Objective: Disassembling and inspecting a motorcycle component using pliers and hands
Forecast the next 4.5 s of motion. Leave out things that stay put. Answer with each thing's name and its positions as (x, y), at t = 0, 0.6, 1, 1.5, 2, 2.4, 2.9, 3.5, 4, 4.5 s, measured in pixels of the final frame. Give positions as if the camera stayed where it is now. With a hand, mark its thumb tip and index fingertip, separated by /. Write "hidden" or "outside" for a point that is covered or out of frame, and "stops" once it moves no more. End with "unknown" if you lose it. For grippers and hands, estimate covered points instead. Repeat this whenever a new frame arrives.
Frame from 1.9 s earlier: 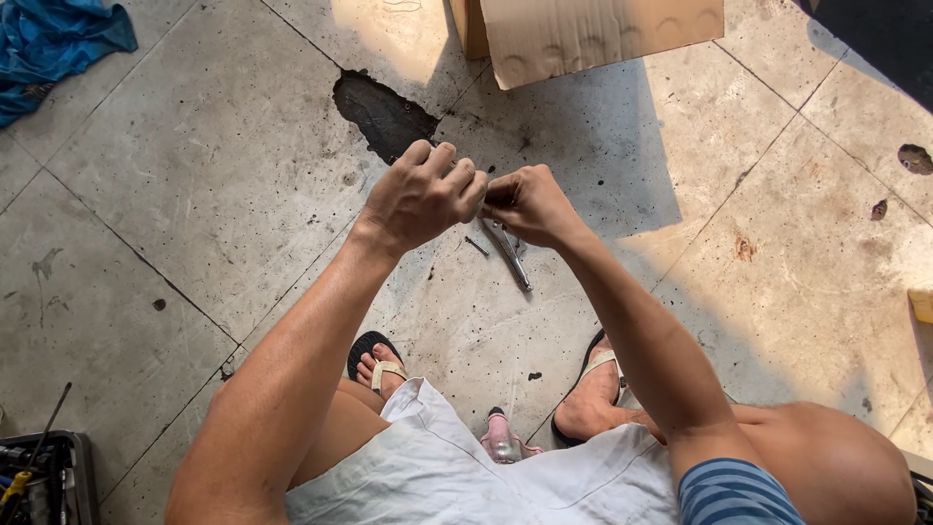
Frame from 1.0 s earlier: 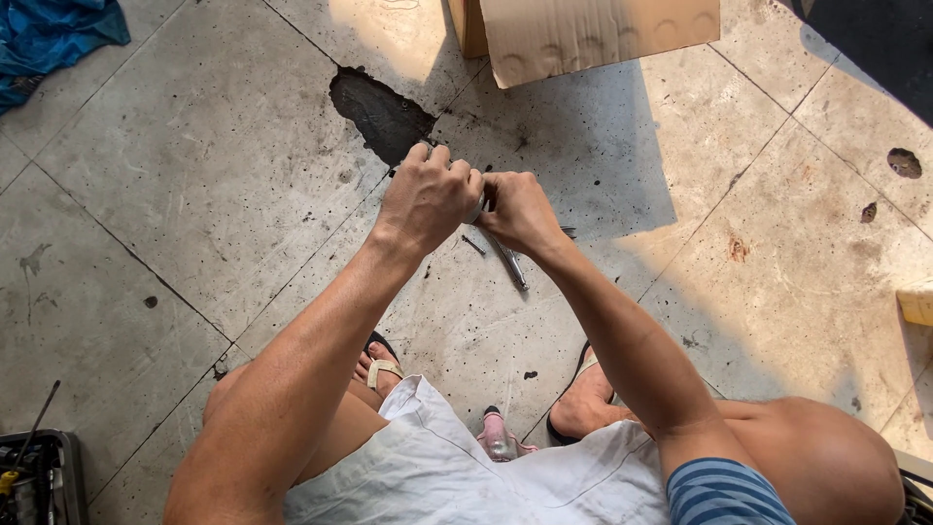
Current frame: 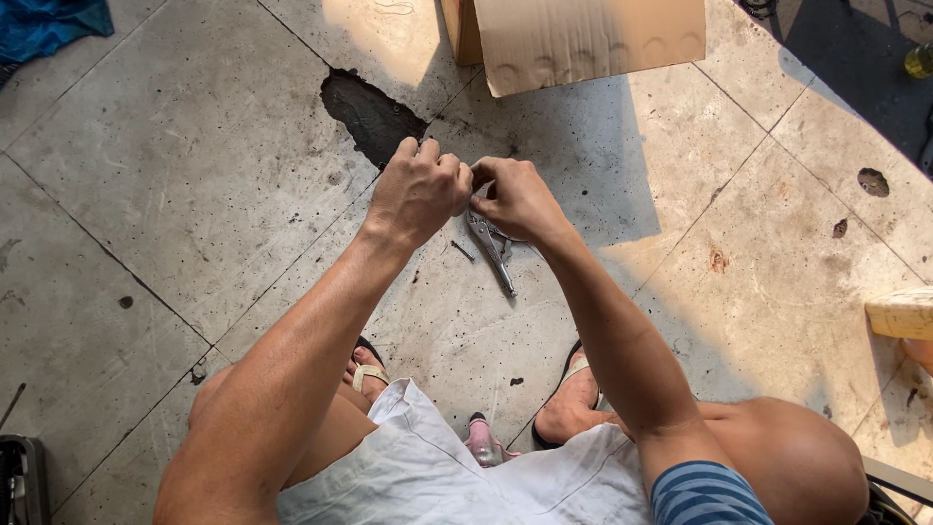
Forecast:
small metal starter motor: (459, 193) (436, 192) (393, 181) (370, 162) (354, 243) (363, 252) (367, 254) (368, 264) stops
locking pliers: (491, 249) (491, 249) (491, 249) (491, 249) (467, 185) (458, 201) (331, 192) (345, 206) (371, 208) (365, 226)
long thin bolt: hidden (457, 198) (464, 253) stops
left hand: (435, 176)/(440, 183) (406, 191)/(413, 177) (375, 180)/(372, 166) (379, 185)/(368, 142) (366, 251)/(336, 244) (372, 264)/(350, 244) (379, 264)/(367, 247) (377, 272)/(368, 256) (381, 279)/(372, 260) (382, 279)/(372, 258)
right hand: (474, 204)/(468, 195) (475, 207)/(466, 206) (471, 269)/(474, 263) (496, 254)/(499, 236) (501, 278)/(519, 238) (513, 272)/(522, 261) (424, 270)/(419, 257) (428, 271)/(422, 253) (427, 277)/(426, 260) (422, 282)/(422, 263)

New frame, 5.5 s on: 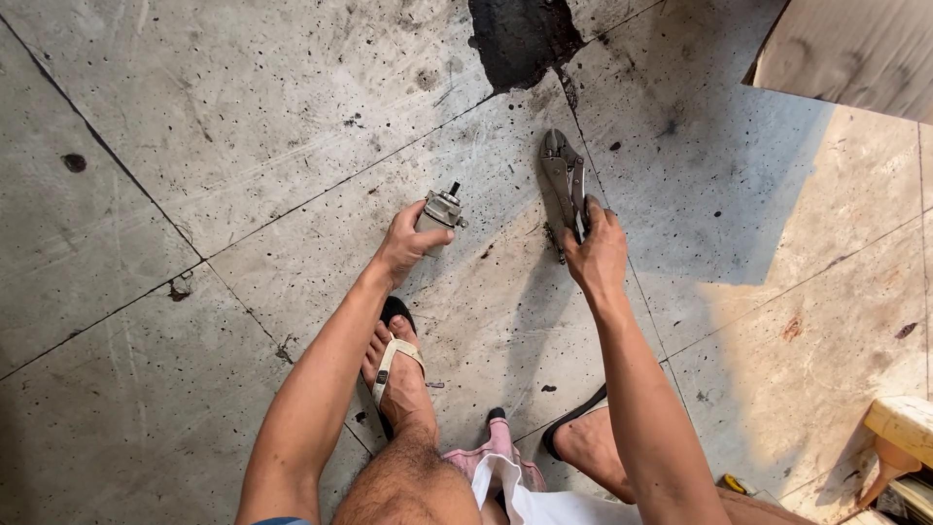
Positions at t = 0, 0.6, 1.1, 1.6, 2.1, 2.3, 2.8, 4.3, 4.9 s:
small metal starter motor: (440, 213) (454, 236) (452, 242) (458, 240) (466, 241) (467, 238) (467, 237) (463, 242) (459, 243)
left hand: (456, 235)/(450, 214) (432, 230)/(454, 206) (429, 240)/(449, 208) (451, 250)/(453, 205) (496, 271)/(452, 209) (494, 268)/(450, 205) (497, 268)/(450, 204) (494, 279)/(446, 212) (489, 279)/(442, 213)
right hand: (567, 232)/(587, 200) (470, 250)/(474, 235) (470, 255)/(470, 242) (481, 250)/(480, 238) (495, 253)/(484, 246) (494, 248)/(484, 244) (495, 249)/(487, 244) (489, 255)/(482, 248) (487, 254)/(477, 251)

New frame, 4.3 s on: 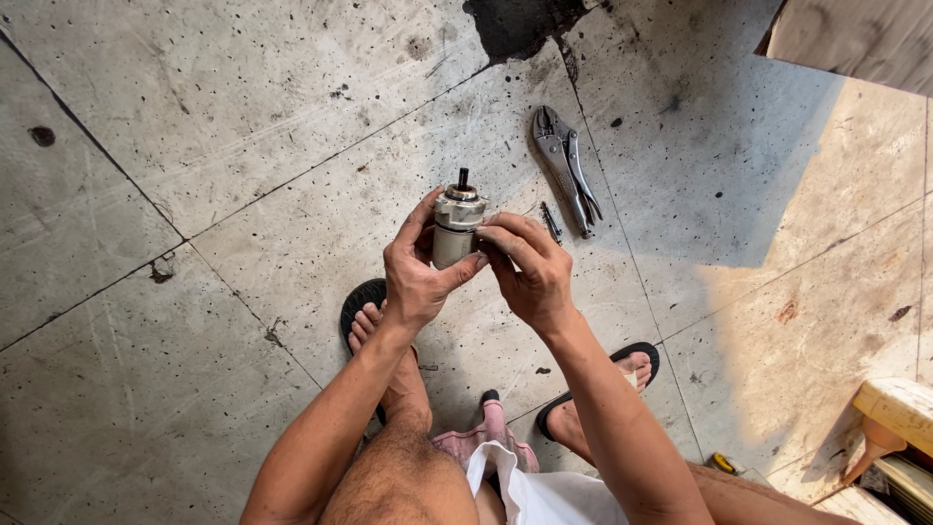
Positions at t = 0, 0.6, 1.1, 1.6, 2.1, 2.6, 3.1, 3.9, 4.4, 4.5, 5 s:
left hand: (490, 263)/(440, 192) (485, 263)/(436, 194) (483, 266)/(444, 194) (482, 259)/(440, 189) (491, 255)/(447, 182) (488, 247)/(444, 174) (487, 250)/(449, 180) (481, 254)/(455, 196) (481, 254)/(458, 202) (481, 254)/(458, 204) (484, 254)/(462, 210)

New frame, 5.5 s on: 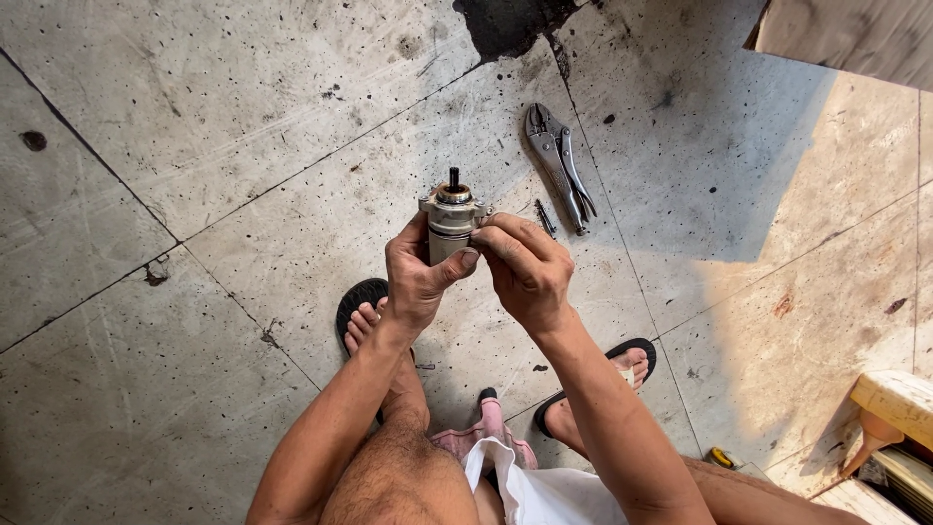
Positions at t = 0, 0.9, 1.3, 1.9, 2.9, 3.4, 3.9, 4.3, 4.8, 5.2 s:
left hand: (474, 254)/(451, 206) (475, 254)/(453, 209) (443, 241)/(460, 207) (415, 228)/(450, 212) (423, 226)/(442, 193) (426, 228)/(447, 202) (425, 231)/(447, 204) (427, 228)/(447, 203) stops
right hand: (481, 233)/(474, 238) (482, 235)/(476, 240) (477, 246)/(488, 241) (469, 249)/(479, 246) (471, 243)/(474, 237) stops

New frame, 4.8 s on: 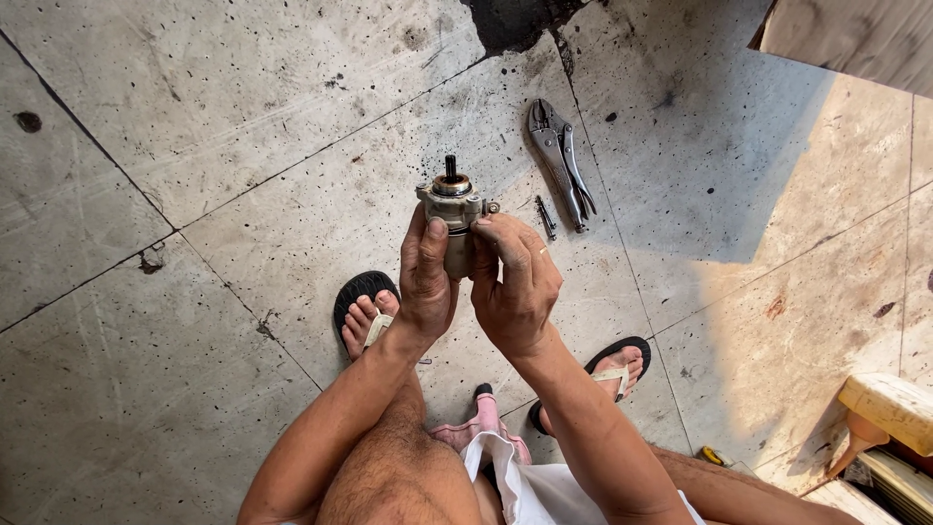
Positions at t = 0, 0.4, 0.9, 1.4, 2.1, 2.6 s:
left hand: (435, 223)/(447, 194) (437, 224)/(444, 193) (439, 222)/(445, 193) (440, 221)/(442, 192) (440, 222)/(439, 191) (481, 249)/(470, 191)
right hand: (481, 233)/(479, 223) (478, 233)/(473, 223) (477, 233)/(472, 223) (479, 230)/(480, 227) (480, 235)/(470, 235) (488, 213)/(506, 159)

